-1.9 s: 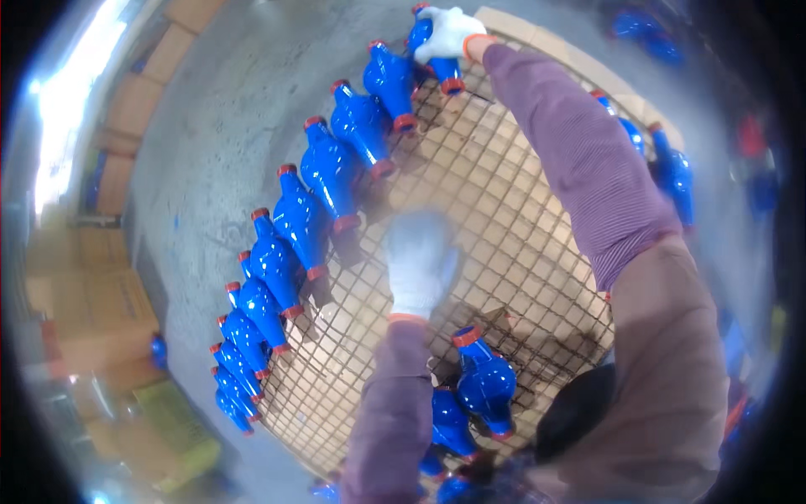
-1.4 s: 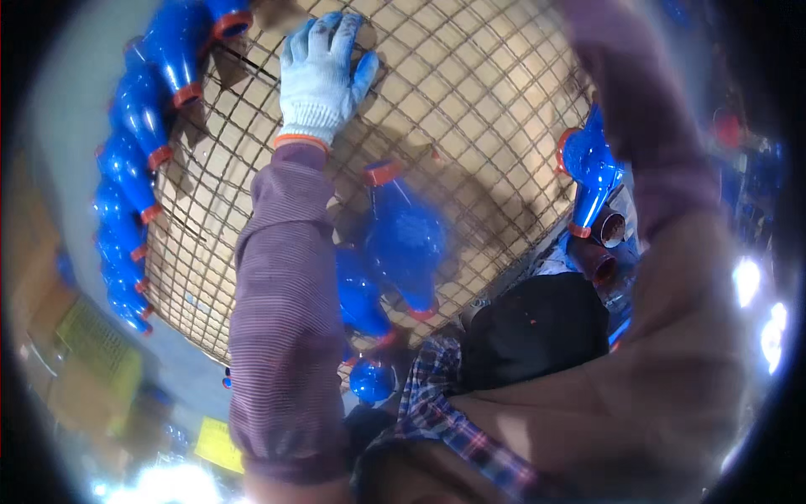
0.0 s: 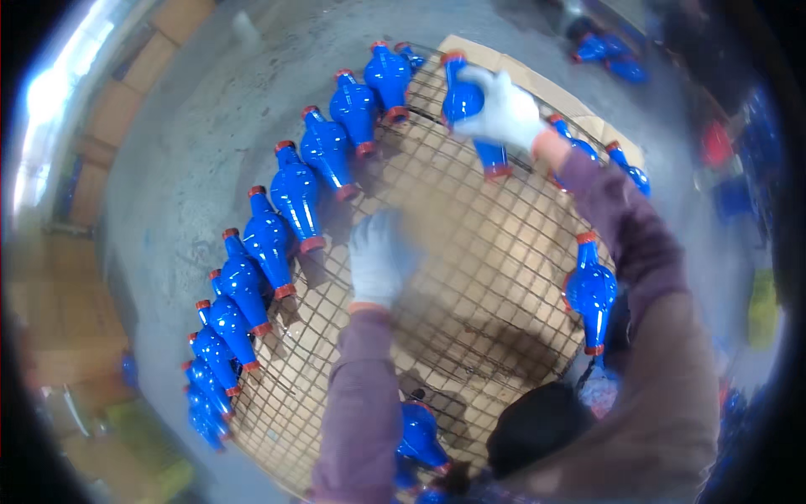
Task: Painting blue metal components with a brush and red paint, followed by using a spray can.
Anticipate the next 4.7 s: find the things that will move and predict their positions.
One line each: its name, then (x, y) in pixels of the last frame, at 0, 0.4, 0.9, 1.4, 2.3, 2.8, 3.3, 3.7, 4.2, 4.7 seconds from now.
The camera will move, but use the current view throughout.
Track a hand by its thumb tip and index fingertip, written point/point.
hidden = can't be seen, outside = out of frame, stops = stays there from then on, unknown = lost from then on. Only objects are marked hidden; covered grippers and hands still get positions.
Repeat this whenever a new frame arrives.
blue valve body with red ends: (469, 108) (421, 49) (413, 52) (415, 49) (415, 49) (415, 49) (415, 49) (415, 49) (415, 49) hidden
blue valve body with red ends: hidden hidden hidden hidden outside outside (250, 463) (247, 466) (248, 477) (248, 477)
blue valve body with red ends: outside outside outside outside outside outside outside outside outside (254, 449)
left hand: (416, 247)/(396, 213) (414, 247)/(394, 214) (416, 247)/(397, 213) (401, 242)/(388, 209) outside/(273, 498) (344, 498)/(309, 495) (273, 461)/(236, 450) (272, 461)/(232, 452) (357, 493)/(321, 482) (271, 444)/(237, 431)
right hand: (462, 130)/(466, 80) (404, 53)/(417, 29) (417, 69)/(421, 55) (445, 270)/(447, 237) (574, 466)/(572, 460) outside (653, 482)/(651, 469) (650, 478)/(647, 467) (628, 501)/(621, 497) (636, 494)/(630, 489)

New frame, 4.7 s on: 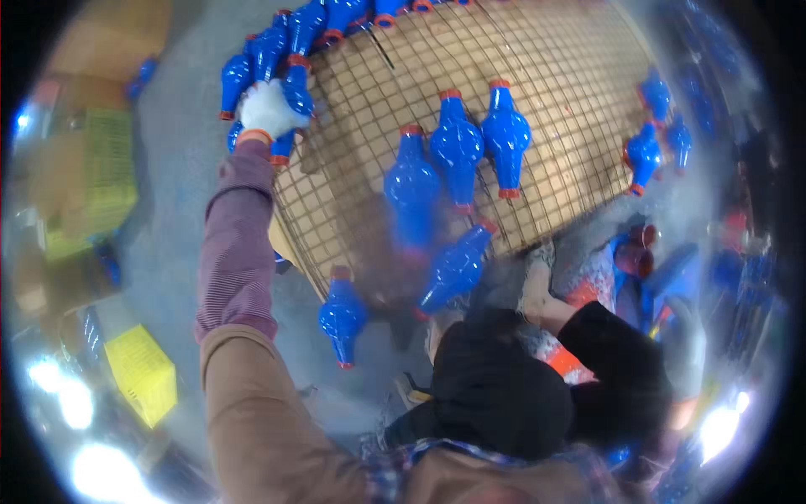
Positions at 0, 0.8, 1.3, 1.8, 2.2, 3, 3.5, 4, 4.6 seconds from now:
blue valve body with red ends: (412, 188) (407, 170) (326, 80) (320, 86) stops
blue valve body with red ends: (457, 144) (457, 144) (457, 144) (460, 140) (393, 72) (369, 63) stops
blue valve body with red ends: (505, 134) (505, 134) (505, 134) (505, 134) (505, 134) (505, 134) (494, 111) (417, 44) (421, 44)
left hand: (305, 118)/(278, 90) (425, 194)/(392, 159) (340, 96)/(311, 63) (476, 161)/(438, 119) (405, 94)/(383, 55) (460, 99)/(427, 60) (509, 130)/(470, 92) (435, 57)/(408, 23) (464, 281)/(457, 238)
right hand: (671, 327)/(674, 303) (663, 330)/(665, 304) (660, 329)/(665, 301) (649, 334)/(654, 311) (649, 340)/(657, 310) (646, 340)/(654, 309) (643, 355)/(652, 321) (648, 360)/(655, 322) (641, 367)/(655, 337)

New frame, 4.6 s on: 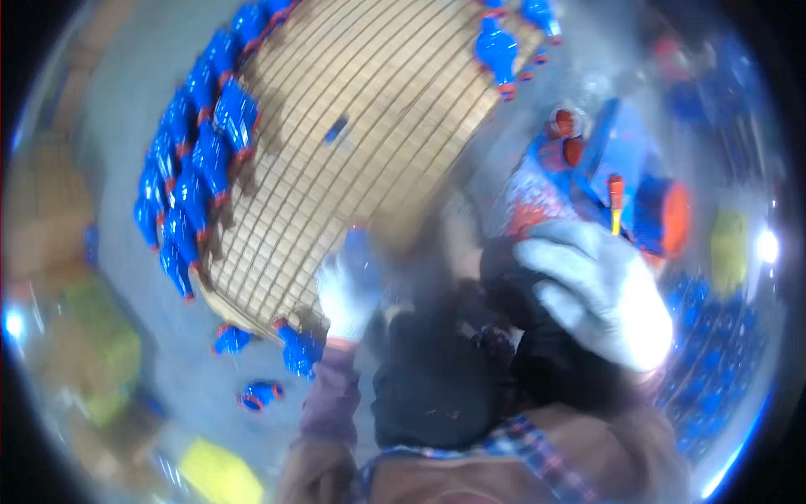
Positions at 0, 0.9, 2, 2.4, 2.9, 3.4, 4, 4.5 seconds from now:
blue valve body with red ends: (358, 267) (258, 79) stops
blue valve body with red ends: (300, 352) (300, 352) (302, 357) (297, 350) (305, 349) (334, 111) (283, 47) (291, 45)
left hand: (378, 279)/(343, 249) (277, 86)/(244, 66) (312, 348)/(272, 337) (322, 339)/(293, 337) (323, 343)/(288, 333) (361, 127)/(322, 92) (305, 53)/(273, 38) (359, 137)/(350, 111)
right hand: (552, 294)/(536, 254) (546, 285)/(514, 251) (655, 287)/(660, 267) (629, 338)/(634, 322) (600, 323)/(604, 310) (562, 289)/(562, 275) (565, 299)/(565, 285) (597, 263)/(586, 258)

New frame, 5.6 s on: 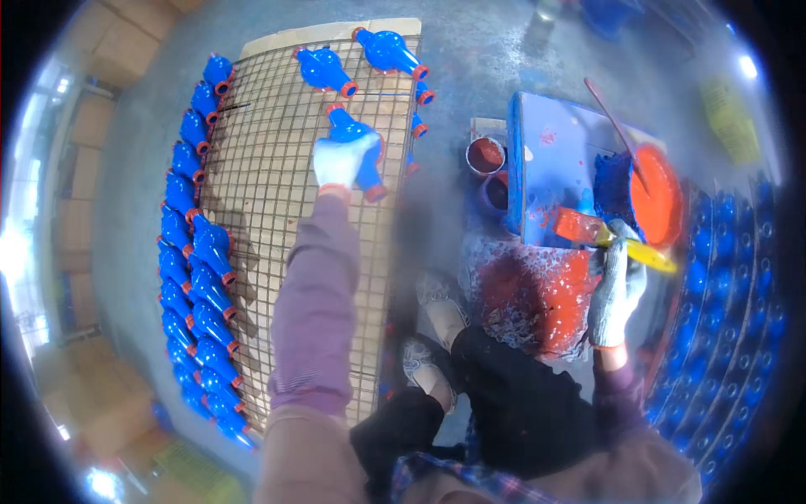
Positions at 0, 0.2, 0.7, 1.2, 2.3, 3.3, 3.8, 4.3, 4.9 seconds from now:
blue valve body with red ends: (355, 146) (348, 188) (364, 261) (372, 306) (323, 260) (209, 198) stops
blue valve body with red ends: (322, 69) (322, 69) (322, 69) (322, 69) (322, 69) (322, 69) (325, 69) (239, 142) (218, 166)
yellow-handled paintbrush: (611, 239) (592, 209) (546, 146) (443, 124) (480, 236) (457, 232) (465, 188) (468, 163) (479, 163)
left hand: (376, 139)/(350, 142) (354, 183)/(344, 168) (336, 275)/(356, 222) (386, 322)/(352, 249) (349, 273)/(307, 228) (265, 133)/(233, 132) (348, 64)/(310, 68) (255, 134)/(245, 134) (247, 139)/(211, 130)
right hand: (616, 242)/(613, 223) (610, 207)/(593, 189) (566, 135)/(537, 121) (442, 124)/(434, 110) (483, 236)/(474, 216) (452, 240)/(448, 221) (459, 206)/(456, 185) (471, 179)/(467, 161) (467, 179)/(469, 158)

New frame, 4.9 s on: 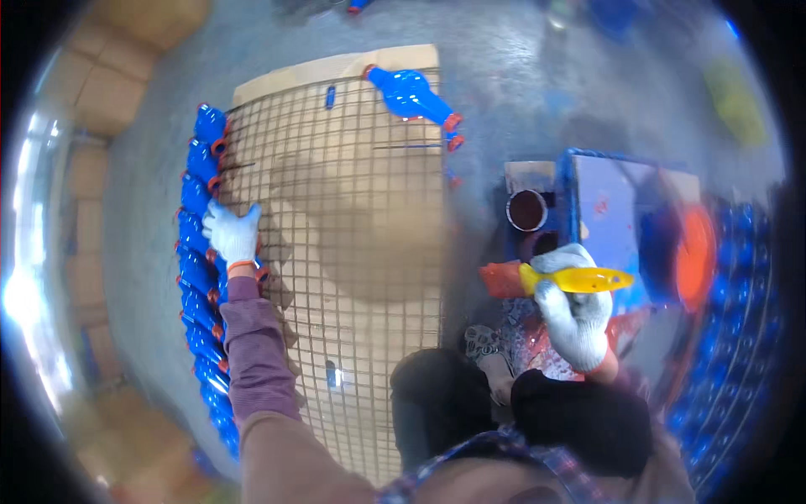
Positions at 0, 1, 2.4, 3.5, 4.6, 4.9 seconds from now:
blue valve body with red ends: (408, 94) (345, 137) (237, 202) hidden (277, 290) (277, 290)
yellow-handled paintbrush: (552, 280) (577, 288) (513, 300) hidden hidden hidden
left hand: (260, 208)/(217, 202) (347, 130)/(334, 130) (225, 181)/(208, 190) (359, 402)/(350, 395) (615, 459)/(621, 445) (610, 421)/(608, 406)
right hand: (535, 289)/(538, 269) (565, 298)/(568, 277) (504, 306)/(502, 287) unknown

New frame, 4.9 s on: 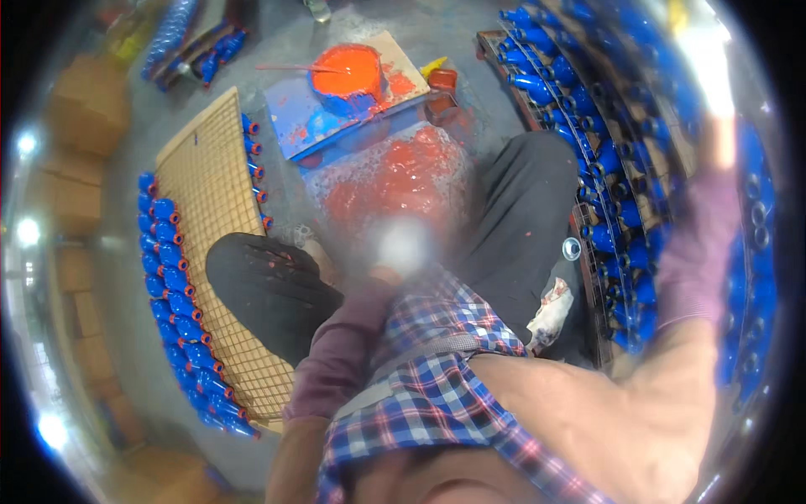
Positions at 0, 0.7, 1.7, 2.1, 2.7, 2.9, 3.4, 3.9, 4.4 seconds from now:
yellow-handled paintbrush: hidden (489, 66) (663, 77) (686, 26) (675, 7) outside outside outside (408, 50)
plain blue valve body: hidden hidden hidden hidden hidden hidden (571, 17) (358, 151) (313, 153)
left hand: (433, 243)/(425, 232) (447, 310)/(441, 327) (387, 46)/outside (256, 96)/(185, 57) (133, 229)/(76, 232) (125, 261)/(71, 262) (292, 120)/(282, 95) (290, 134)/(362, 112) (279, 169)/(325, 128)

